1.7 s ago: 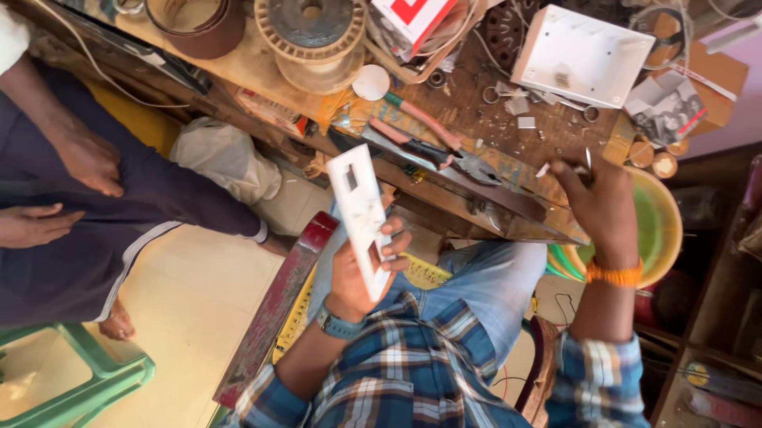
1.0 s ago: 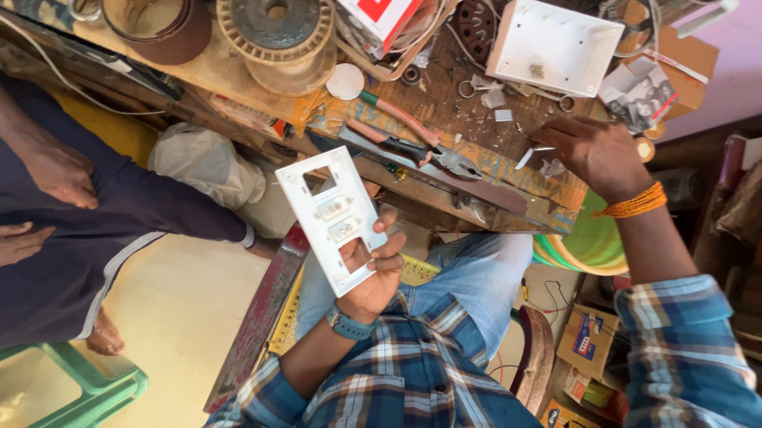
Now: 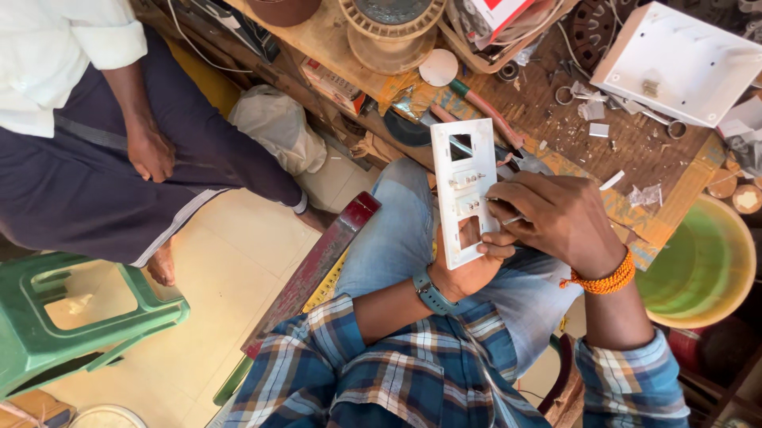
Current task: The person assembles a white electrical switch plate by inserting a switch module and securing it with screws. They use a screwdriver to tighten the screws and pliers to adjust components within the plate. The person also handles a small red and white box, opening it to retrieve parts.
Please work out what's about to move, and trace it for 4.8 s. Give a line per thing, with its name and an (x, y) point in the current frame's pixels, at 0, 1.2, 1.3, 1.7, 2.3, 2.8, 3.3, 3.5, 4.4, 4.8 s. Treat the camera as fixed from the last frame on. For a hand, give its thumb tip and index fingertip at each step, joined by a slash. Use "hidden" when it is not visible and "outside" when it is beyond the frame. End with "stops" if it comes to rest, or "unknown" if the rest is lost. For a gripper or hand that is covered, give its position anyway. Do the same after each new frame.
white switch plate with two switches: (467, 193) (479, 196) (477, 194) (470, 192) (460, 190) (489, 146) (551, 126) (559, 136) stops
green-handled screwdriver: (517, 221) (525, 222) (535, 232) hidden hidden hidden hidden hidden (565, 281) (575, 271)
left hand: (467, 208)/(487, 207) (476, 207)/(496, 212) (470, 207)/(496, 207) (469, 207)/(494, 206) (464, 202)/(483, 203) (448, 144)/(457, 126) (541, 98)/(547, 63) (552, 124)/(560, 81) (544, 266)/(558, 255) (542, 261)/(552, 251)
right hand: (491, 218)/(498, 191) (498, 216)/(510, 199) (511, 215)/(506, 196) (517, 217)/(503, 205) (506, 216)/(493, 199) (628, 207)/(617, 204) (611, 149)/(608, 118) (668, 144)/(666, 140) (561, 255)/(544, 268) (549, 263)/(546, 263)

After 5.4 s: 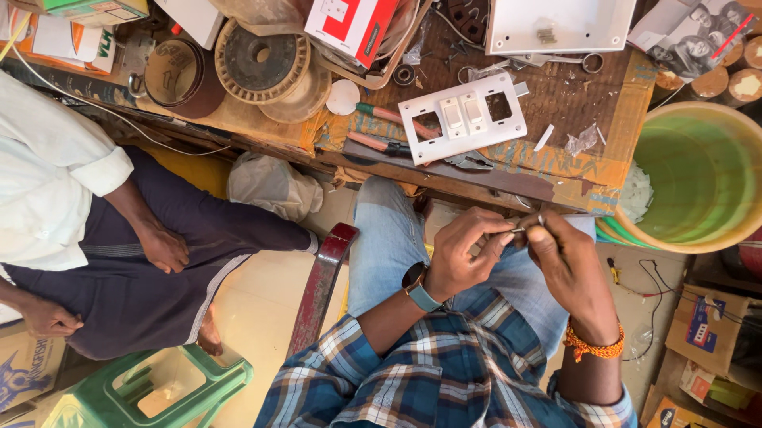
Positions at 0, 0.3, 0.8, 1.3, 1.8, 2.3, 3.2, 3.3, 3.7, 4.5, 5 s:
white switch plate with two switches: (463, 118) (463, 118) (463, 118) (463, 118) (463, 118) (463, 118) (467, 125) (472, 127) (487, 106) (458, 159) (456, 169)
green-handled screwdriver: (542, 226) (541, 234) (541, 227) (544, 224) (540, 224) (569, 252) (618, 299) (618, 297) (621, 280) (586, 226) (559, 186)
small metal screw: (518, 231) (519, 243) (523, 238) (520, 233) (516, 228) (565, 216) (584, 259) (585, 259) (604, 242) (502, 170) hidden
left hand: (511, 236)/(510, 225) (521, 247)/(512, 232) (522, 242)/(513, 228) (521, 238)/(511, 225) (517, 234)/(510, 220) (542, 167)/(540, 149) (464, 102)/(465, 52) (464, 100)/(463, 51) (488, 105)/(485, 88) (469, 178)/(473, 143) (462, 179)/(454, 139)
right hand: (531, 229)/(520, 236) (527, 238)/(525, 252) (533, 230)/(529, 251) (531, 230)/(524, 241) (527, 231)/(525, 229) (572, 211)/(574, 215) (595, 263)/(599, 252) (595, 263)/(595, 251) (609, 245)/(613, 232) (514, 173)/(517, 165) (512, 193)/(514, 170)

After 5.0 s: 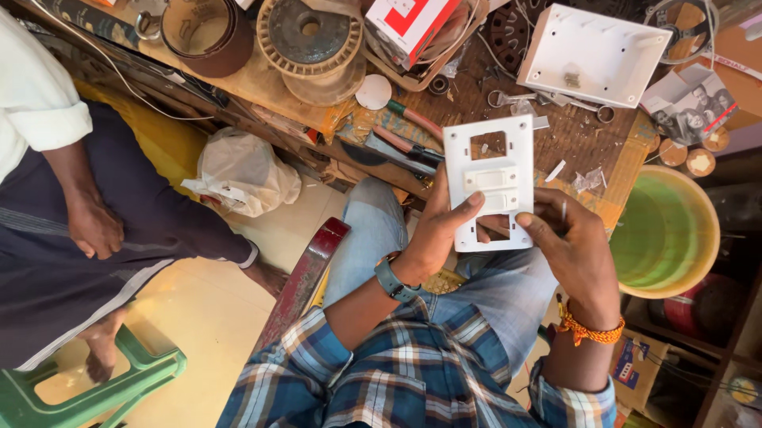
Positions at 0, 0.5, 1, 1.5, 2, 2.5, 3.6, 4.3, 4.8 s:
white switch plate with two switches: (491, 184) (492, 199) (480, 202) (441, 225) (395, 235) (394, 230) (390, 228) (410, 211) (414, 214)
green-handled screwdriver: (563, 219) (542, 253) (542, 235) (641, 204) (569, 148) (565, 154) (559, 154) (493, 229) (469, 241)
left hand: (477, 196)/(470, 157) (478, 218)/(470, 161) (494, 223)/(456, 165) (419, 233)/(457, 200) (372, 244)/(408, 219) (375, 239)/(409, 222) (372, 238)/(404, 220) (397, 220)/(426, 222) (405, 222)/(420, 176)
right hand: (519, 218)/(522, 197) (516, 223)/(511, 216) (514, 218)/(507, 219) (598, 194)/(594, 180) (553, 150)/(551, 142) (566, 151)/(550, 138) (571, 145)/(549, 136) (461, 228)/(464, 211) (429, 232)/(426, 214)

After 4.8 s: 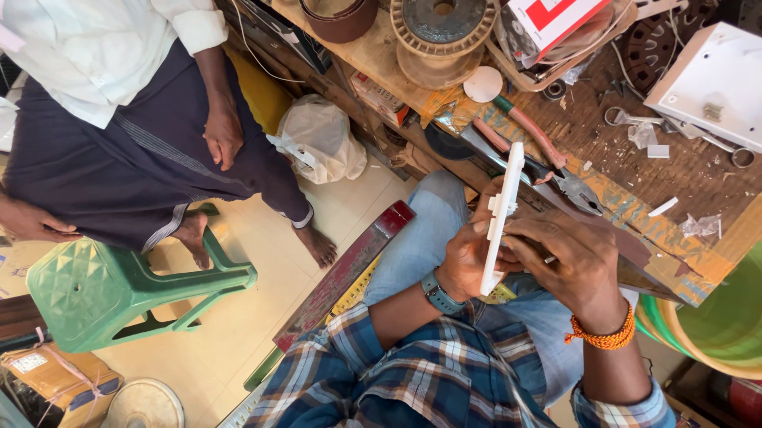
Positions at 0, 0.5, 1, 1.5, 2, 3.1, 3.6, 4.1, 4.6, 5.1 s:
white switch plate with two switches: (501, 219) (508, 224) (509, 219) (509, 221) (515, 221) (510, 244) (462, 239) (480, 233) (498, 252) (472, 234)
green-handled screwdriver: (552, 260) (555, 268) (556, 277) hidden hidden (529, 328) (478, 315) (627, 341) (598, 291) (634, 337)
left hand: (485, 225)/(508, 182) (491, 228)/(508, 186) (491, 225)/(510, 185) (490, 228)/(511, 181) (495, 225)/(512, 189) (503, 287)/(516, 267) (465, 262)/(471, 251) (483, 262)/(491, 247) (505, 280)/(511, 272) (481, 267)/(478, 242)
right hand: (509, 241)/(513, 222) (508, 245)/(516, 226) (516, 241)/(523, 229) (558, 240)/(534, 228) (553, 248)/(530, 231) (538, 277)/(521, 260) (474, 329)/(475, 296) (647, 354)/(641, 347) (587, 291)/(654, 284) (631, 335)/(671, 332)

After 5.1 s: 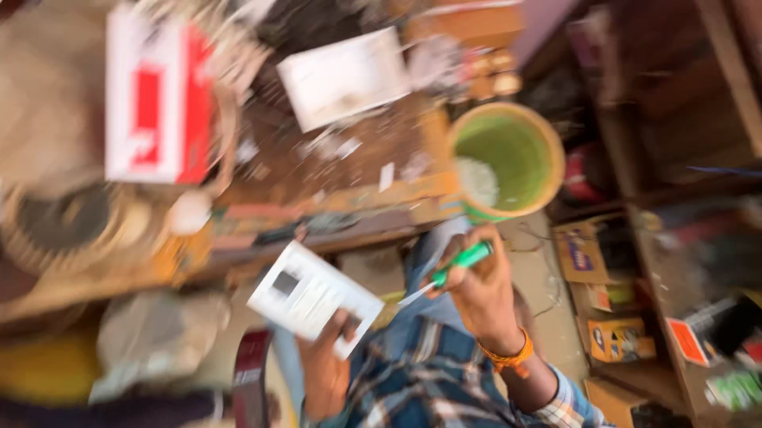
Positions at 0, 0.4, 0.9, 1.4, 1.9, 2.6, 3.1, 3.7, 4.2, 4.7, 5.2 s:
white switch plate with two switches: (314, 298) (323, 289) (349, 282) (366, 254) (332, 224) (367, 245) (368, 242) (348, 235) (336, 212) (356, 243) (371, 234)
green-handled screwdriver: (450, 270) (466, 249) (448, 259) hidden hidden (441, 237) (414, 237) (385, 236) (393, 235) (402, 233) (410, 231)
left hand: (344, 314)/(326, 297) (356, 279)/(341, 262) (376, 272)/(366, 257) (389, 260)/(380, 243) (355, 240)/(349, 220) (390, 264)/(388, 252) (388, 263)/(384, 252) (564, 336)/(582, 324) (611, 385)/(631, 387) (380, 264)/(377, 260) (397, 250)/(395, 244)
right hand: (447, 271)/(463, 244) (481, 243)/(482, 224) (454, 238)/(454, 214) unknown

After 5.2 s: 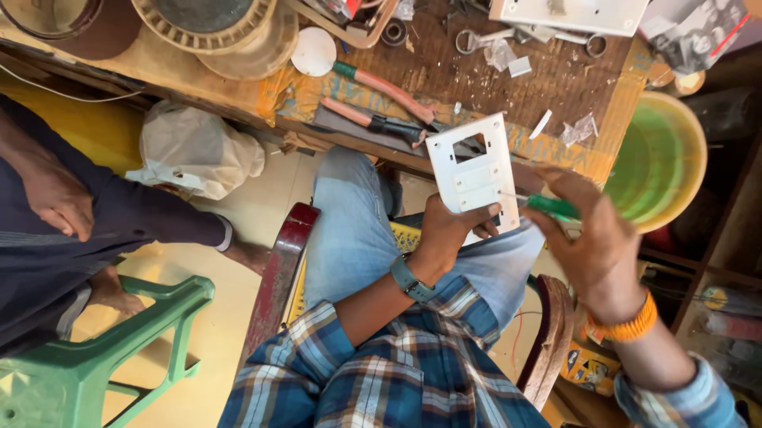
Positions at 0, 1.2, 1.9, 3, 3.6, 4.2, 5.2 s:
white switch plate with two switches: (475, 178) (485, 196) (490, 201) (484, 177) (490, 177) (486, 175) (577, 196)
green-handled screwdriver: (545, 204) (580, 226) (546, 225) (497, 212) (504, 197) (571, 253) hidden
left hand: (495, 208)/(493, 201) (463, 202)/(469, 175) (463, 230)/(465, 195) (456, 198)/(460, 179) (462, 199)/(465, 180) (458, 194)/(461, 174) (510, 237)/(509, 141)
right hand: (528, 216)/(566, 187) (586, 219)/(618, 207) (542, 222)/(583, 199) (480, 214)/(494, 195) (486, 209)/(503, 176) (479, 226)/(482, 210) (575, 217)/(599, 189)

